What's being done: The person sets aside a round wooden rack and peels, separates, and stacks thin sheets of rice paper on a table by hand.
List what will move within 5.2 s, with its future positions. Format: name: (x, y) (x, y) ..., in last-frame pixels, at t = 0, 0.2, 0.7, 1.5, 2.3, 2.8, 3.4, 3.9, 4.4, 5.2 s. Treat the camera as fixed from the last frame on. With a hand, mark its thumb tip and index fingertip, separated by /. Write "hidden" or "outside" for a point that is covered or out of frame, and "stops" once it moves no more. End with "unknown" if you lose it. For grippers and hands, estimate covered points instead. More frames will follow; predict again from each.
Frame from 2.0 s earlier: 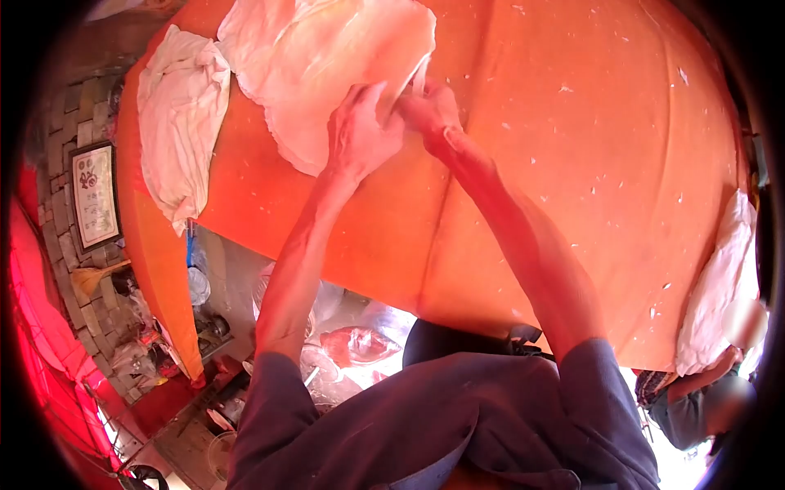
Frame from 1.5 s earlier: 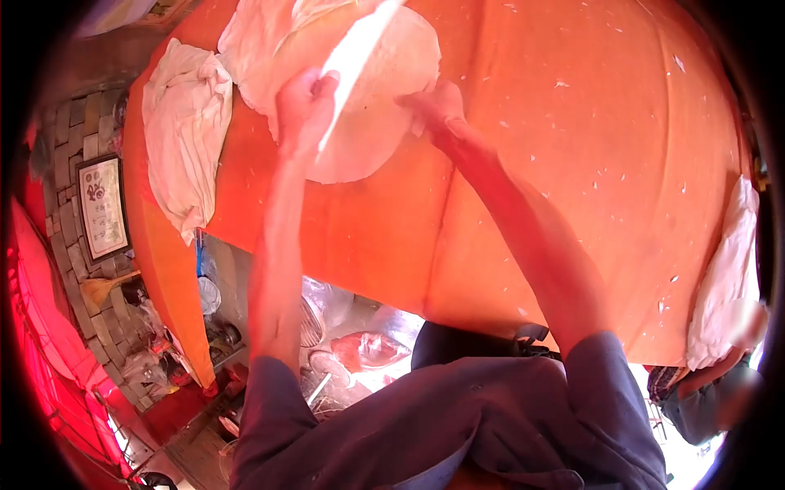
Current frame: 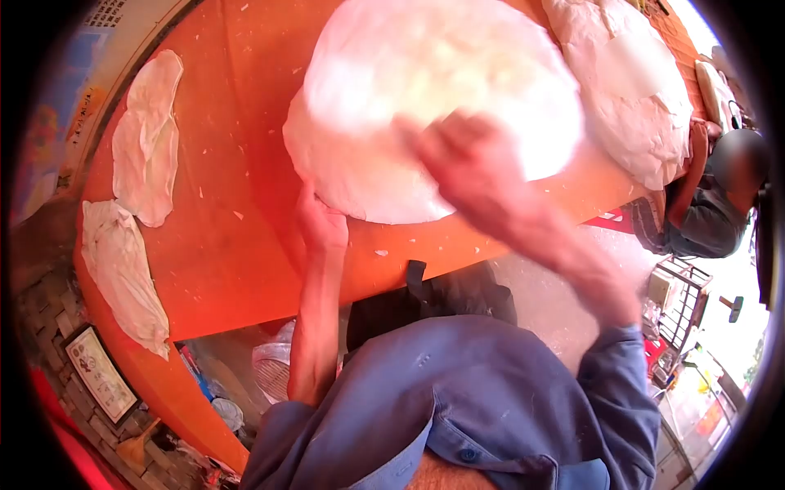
round white rice paper sheet: (374, 157) (392, 133) (400, 142) (641, 42) hidden hidden hidden hidden hidden hidden
round white rice paper sheet: (444, 83) (399, 121) (404, 135) (643, 38) hidden hidden hidden hidden hidden hidden
round white rice paper sheet: hidden hidden hidden hidden (145, 110) (147, 134) (190, 128) stops
round white rice paper sheet: hidden hidden hidden hidden (149, 165) (167, 190) (227, 204) (229, 201) (231, 202) (238, 204)
left hand: (304, 176)/(317, 160) (311, 178)/(322, 169) (327, 203)/(331, 188) (400, 160)/(399, 160) (178, 162)/(168, 157) (197, 205)/(196, 201) (214, 138)/(209, 130) (197, 143)/(198, 142) (213, 134)/(214, 129) (233, 144)/(228, 123)
right hand: (444, 161)/(414, 129) (424, 210)/(418, 170) (506, 159)/(493, 170) (693, 68)/(690, 62) (409, 203)/(409, 192) (257, 151)/(266, 156) (266, 157)/(265, 173) (274, 152)/(266, 171) (276, 159)/(268, 172) (289, 188)/(278, 184)

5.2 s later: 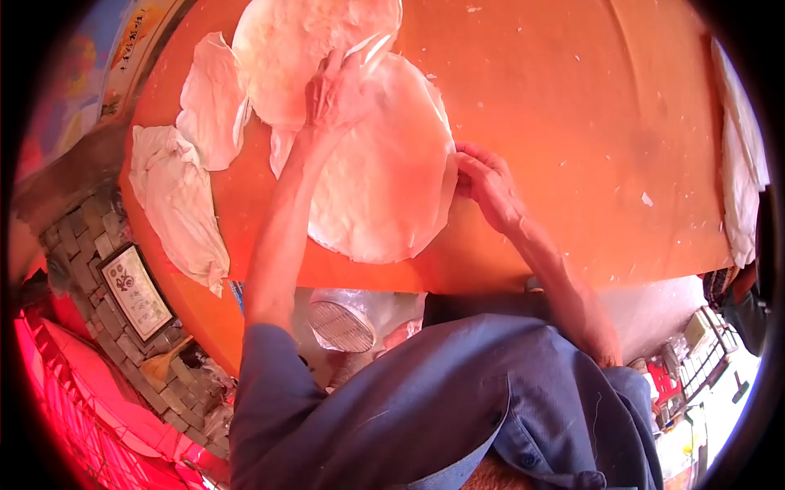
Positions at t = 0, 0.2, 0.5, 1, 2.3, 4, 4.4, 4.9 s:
round white rice paper sheet: (313, 47) (295, 30) (189, 81) (380, 123) hidden hidden hidden hidden
round white rice paper sheet: (374, 165) (369, 157) (371, 162) (425, 211) hidden hidden hidden hidden
left hand: (368, 79)/(362, 51) (315, 51)/(306, 38) (181, 110)/(177, 84) (397, 212)/(393, 183) unknown
right hand: (459, 165)/(437, 151) (449, 170)/(436, 163) (436, 164)/(427, 152) (467, 177)/(457, 164) (712, 293)/(724, 273) unknown

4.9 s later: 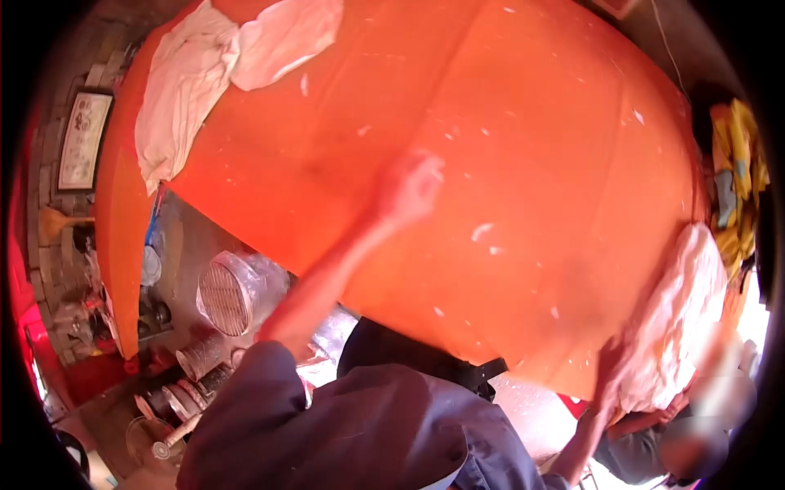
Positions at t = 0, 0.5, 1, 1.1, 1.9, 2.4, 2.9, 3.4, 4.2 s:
round white rice paper sheet: (286, 40) (285, 33) (375, 142) (385, 147) (695, 318) (692, 348) (692, 346) (694, 338) (696, 317)
round white rice paper sheet: hidden hidden (439, 189) (437, 184) (688, 368) hidden hidden hidden hidden
left hand: (432, 172)/(434, 163) (281, 64)/(277, 64) (375, 204)/(367, 214) (348, 183)/(352, 186) (756, 270)/(744, 246) (689, 313)/(686, 312) (632, 287)/(631, 276) (633, 276)/(632, 270) (634, 275)/(632, 269)
right hand: (616, 339)/(625, 324) (474, 276)/(476, 261) (442, 200)/(442, 191) (465, 212)/(468, 201) (652, 385)/(668, 371) (583, 425)/(600, 416) (691, 343)/(704, 340) (718, 357)/(716, 357) (738, 295)/(738, 293)

